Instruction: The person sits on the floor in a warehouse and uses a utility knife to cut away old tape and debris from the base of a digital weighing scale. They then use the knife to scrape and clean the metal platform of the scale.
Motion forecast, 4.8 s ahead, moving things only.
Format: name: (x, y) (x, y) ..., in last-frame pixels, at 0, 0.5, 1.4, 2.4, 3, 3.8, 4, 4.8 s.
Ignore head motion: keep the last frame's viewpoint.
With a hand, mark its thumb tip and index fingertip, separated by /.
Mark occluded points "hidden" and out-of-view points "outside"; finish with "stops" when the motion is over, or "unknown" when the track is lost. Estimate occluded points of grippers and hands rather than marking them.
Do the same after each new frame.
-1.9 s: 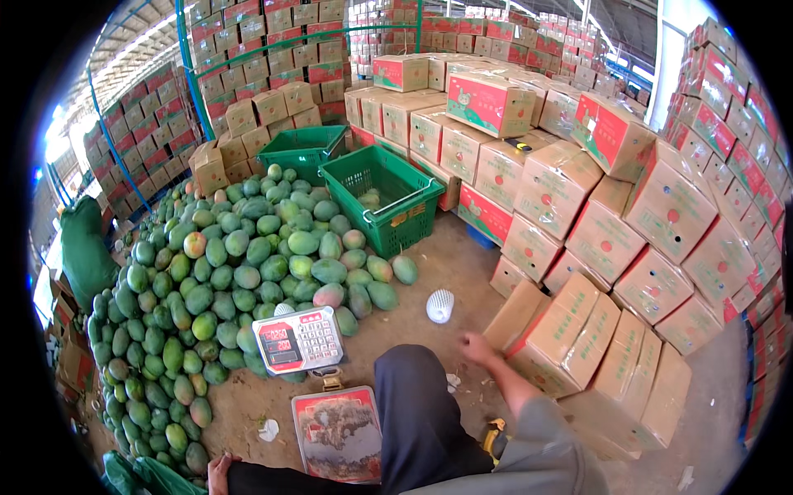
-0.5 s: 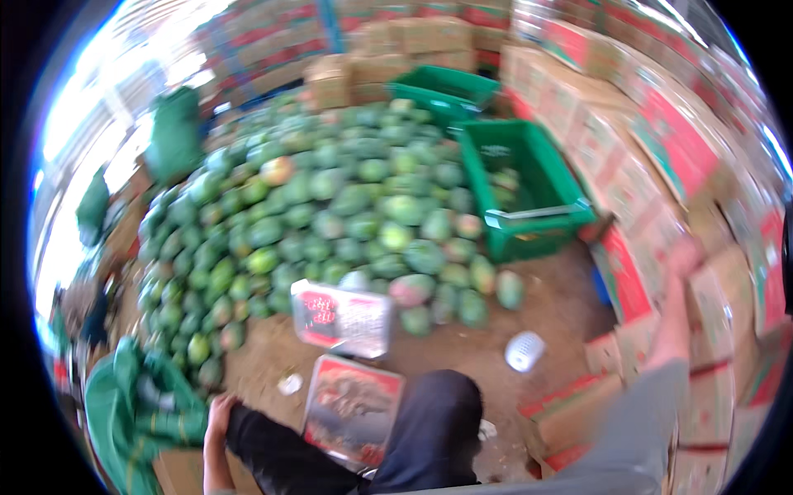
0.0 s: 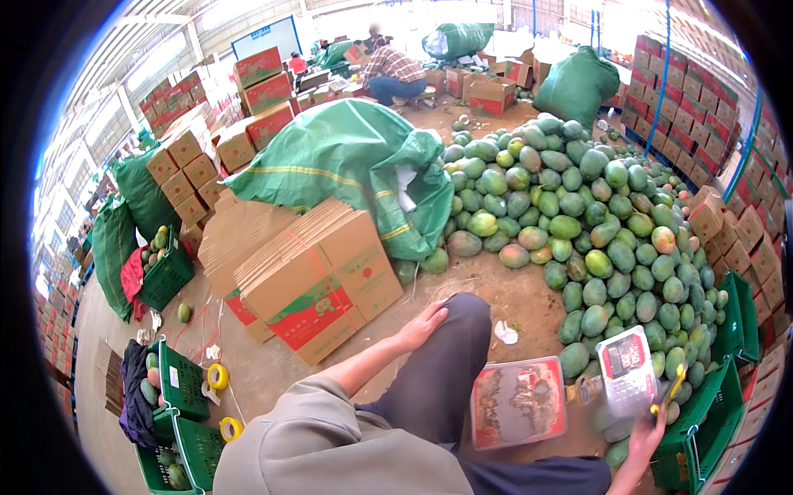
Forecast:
yellow and black utility knife: (667, 395) (372, 221) (286, 261) (283, 252) (253, 195) (292, 312) (304, 333) (300, 336)
bundle of flattened cardboard boxes: (320, 280) (320, 280) (320, 280) (320, 280) (298, 254) (304, 264) stops
red plastic strap: (320, 256) (320, 256) (320, 256) (290, 238) (315, 265) stops
left hand: (445, 313)/(447, 303) (288, 272)/(287, 262) (301, 244)/(303, 235) (300, 237)/(301, 236) (298, 233)/(302, 231) (327, 326)/(347, 331) (328, 334)/(355, 340) (322, 332)/(344, 337)
right hand: (662, 409)/(661, 399) (407, 240)/(404, 236) (297, 263)/(298, 265) (299, 253)/(290, 255) (367, 231)/(353, 228) (315, 350)/(323, 349) (316, 364)/(325, 362) (307, 366)/(317, 365)

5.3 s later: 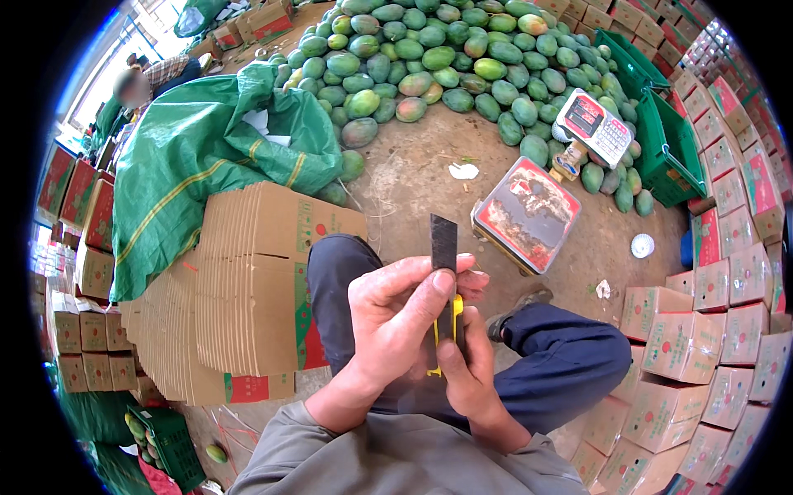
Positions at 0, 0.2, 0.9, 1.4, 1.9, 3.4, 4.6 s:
yellow and black utility knife: (446, 306) (437, 295) (430, 299) (417, 295) (423, 298) (444, 308) (471, 306)
left hand: (441, 275)/(464, 257) (435, 263)/(450, 253) (429, 274)/(439, 271) (413, 270)/(425, 271) (422, 276)/(432, 280) (330, 238)/(334, 234) (390, 214)/(393, 209)
right hand: (445, 341)/(437, 321) (442, 318)/(425, 316) (433, 290)/(418, 312) (423, 294)/(408, 284) (424, 290)/(414, 303) (440, 300)/(444, 305) (441, 295)/(444, 299)

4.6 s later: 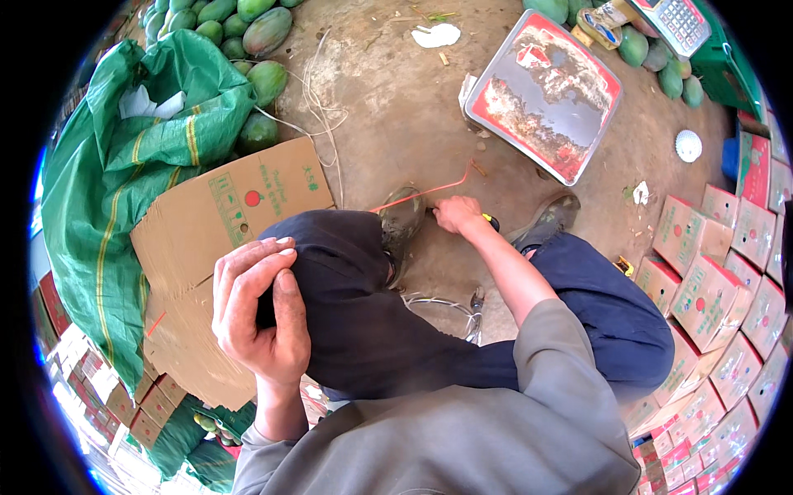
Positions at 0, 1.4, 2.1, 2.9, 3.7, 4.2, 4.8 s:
yellow and black utility knife: (478, 219) (440, 235) (443, 209) (475, 232) (448, 249) (490, 226) (501, 410)
left hand: (287, 269)/(289, 254) (406, 330)/(416, 302) (358, 331)/(360, 318) (423, 330)/(439, 307) (431, 325)/(440, 323) (429, 350)/(431, 348) (450, 439)/(458, 400)
right hand: (438, 211)/(443, 212) (431, 225)/(429, 226) (441, 213)/(439, 210) (445, 223)/(442, 223) (440, 228)/(439, 224) (500, 199)/(494, 197) (484, 417)/(479, 386)

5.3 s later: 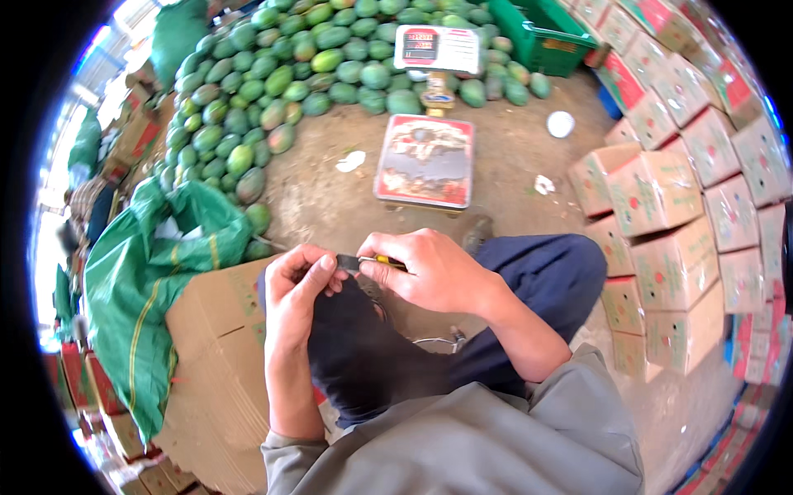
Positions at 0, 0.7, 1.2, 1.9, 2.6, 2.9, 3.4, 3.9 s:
yellow and black utility knife: (379, 261) (496, 228) (477, 229) (454, 231) (408, 224) (420, 225) (440, 227) (468, 220)
digital weighing scale: (428, 150) (428, 150) (428, 150) (421, 159) (394, 161) (398, 165) (407, 165) (437, 158)
left hand: (338, 258)/(344, 262) (478, 204)/(492, 213) (534, 99)/(540, 133) (433, 134)/(429, 121) (427, 144)/(424, 138) (427, 140)/(422, 134) (437, 109)/(427, 102) (454, 122)/(454, 112)
right hand: (376, 265)/(377, 253) (500, 213)/(496, 221) (477, 207)/(471, 214) (452, 217)/(450, 224) (405, 219)/(399, 225) (403, 229)/(398, 237) (438, 217)/(433, 223) (469, 207)/(462, 211)

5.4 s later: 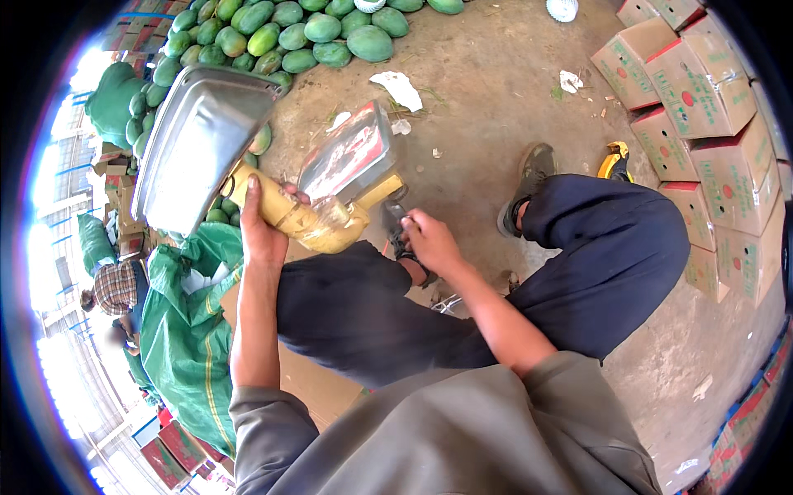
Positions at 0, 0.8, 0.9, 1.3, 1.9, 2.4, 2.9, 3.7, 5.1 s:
yellow and black utility knife: (404, 223) (379, 235) (378, 234) (375, 228) (415, 222) (424, 245) (432, 237) (436, 243) (434, 254)
digital weighing scale: (341, 173) (353, 158) (354, 157) (352, 153) (351, 152) (369, 181) (368, 188) (367, 190) (372, 194)
left hand: (249, 179)/(276, 183) (240, 211)/(269, 207) (239, 212)/(269, 208) (241, 214)/(270, 211) (345, 245)/(357, 240) (415, 301)/(418, 278) (422, 302)/(431, 275) (423, 301)/(433, 273) (413, 297)/(410, 266)
right hand: (405, 223)/(406, 225) (380, 228)/(380, 232) (380, 228)/(380, 231) (382, 227)/(384, 228) (423, 229)/(421, 219) (432, 251)/(430, 235) (432, 242)/(432, 231) (440, 249)/(435, 234) (441, 259)/(428, 242)

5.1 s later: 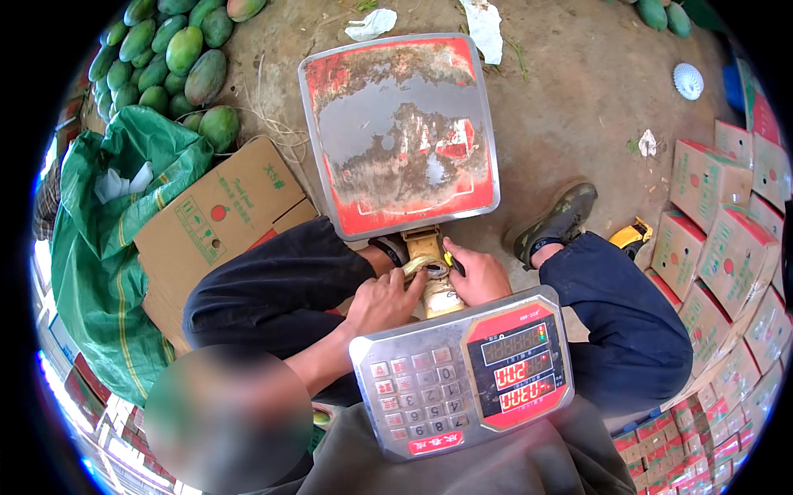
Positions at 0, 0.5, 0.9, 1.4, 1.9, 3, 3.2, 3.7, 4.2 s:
yellow and black utility knife: (450, 260) (450, 245) (447, 238) (458, 238) (467, 238) (457, 243) (451, 243) (460, 240) (457, 241)
left hand: (417, 311)/(423, 270) (456, 318)/(464, 289) (436, 277)/(457, 282) (444, 275)/(461, 278) (455, 317)/(459, 305) (460, 328)/(470, 302) (458, 328)/(468, 302) stops
right hand: (457, 270)/(447, 240) (446, 270)/(453, 229) (441, 261)/(444, 228) (512, 288)/(464, 266) (466, 239)/(463, 222) (455, 248)/(458, 236) (450, 246)/(454, 238) stops

